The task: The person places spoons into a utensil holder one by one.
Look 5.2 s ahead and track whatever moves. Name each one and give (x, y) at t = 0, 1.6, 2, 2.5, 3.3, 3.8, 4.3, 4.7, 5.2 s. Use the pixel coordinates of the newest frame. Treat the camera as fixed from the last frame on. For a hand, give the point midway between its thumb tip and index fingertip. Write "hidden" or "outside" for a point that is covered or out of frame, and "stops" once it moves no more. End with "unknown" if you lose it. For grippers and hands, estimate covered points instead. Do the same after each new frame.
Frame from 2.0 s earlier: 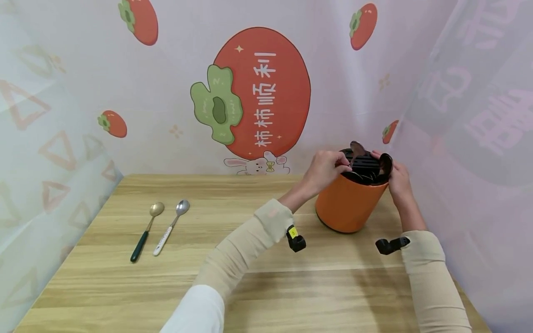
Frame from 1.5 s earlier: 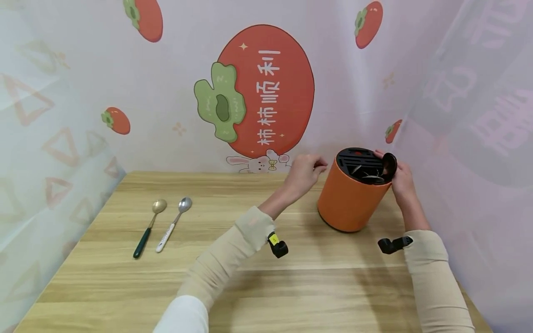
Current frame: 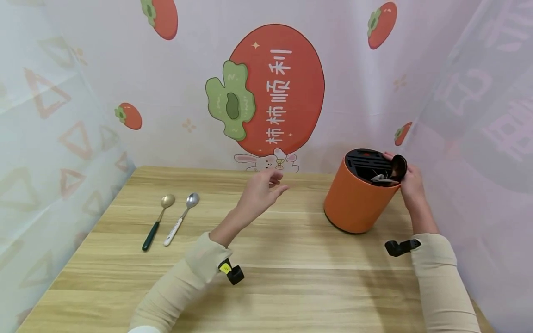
silver spoon with white handle: (182, 218) (182, 218) (184, 216) (184, 218) (206, 211) (224, 206) (249, 205) (267, 201) (292, 192)
left hand: (282, 184) (188, 210) (177, 220) (175, 225) (198, 215) (216, 212) (240, 212) (258, 207) (283, 199)

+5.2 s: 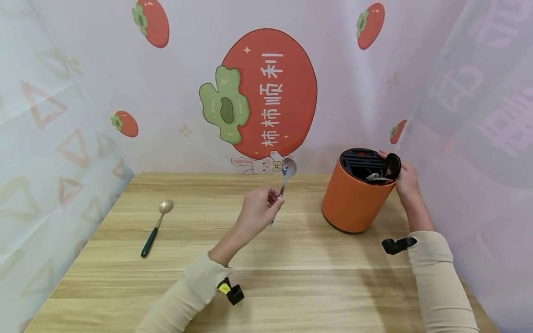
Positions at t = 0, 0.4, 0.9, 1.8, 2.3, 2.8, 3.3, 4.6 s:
silver spoon with white handle: (281, 192) (304, 183) (331, 164) (367, 151) (368, 172) hidden hidden hidden
left hand: (278, 201) (301, 191) (328, 173) (365, 158) (355, 171) (325, 172) (304, 181) (247, 204)

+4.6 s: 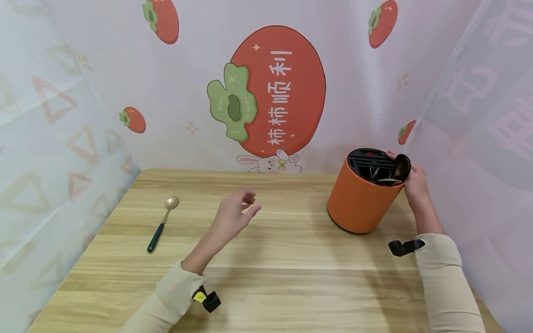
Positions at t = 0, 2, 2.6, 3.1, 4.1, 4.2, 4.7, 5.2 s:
gold spoon with green handle: (163, 223) (164, 224) (170, 224) (183, 219) (224, 205) (227, 203) (255, 193) (289, 181)
left hand: (254, 203) (157, 230) (163, 230) (178, 225) (220, 209) (224, 207) (252, 197) (285, 187)

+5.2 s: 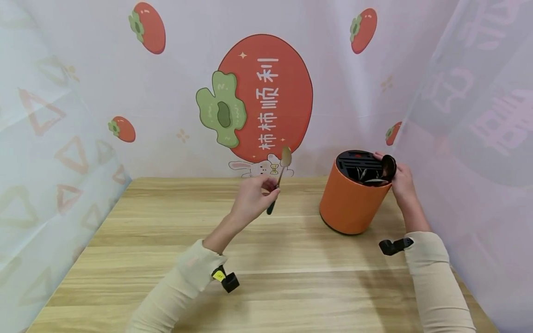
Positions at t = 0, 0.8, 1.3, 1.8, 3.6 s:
gold spoon with green handle: (278, 184) (320, 164) (346, 146) (357, 149) (361, 164)
left hand: (275, 190) (318, 171) (344, 152) (355, 153) (289, 171)

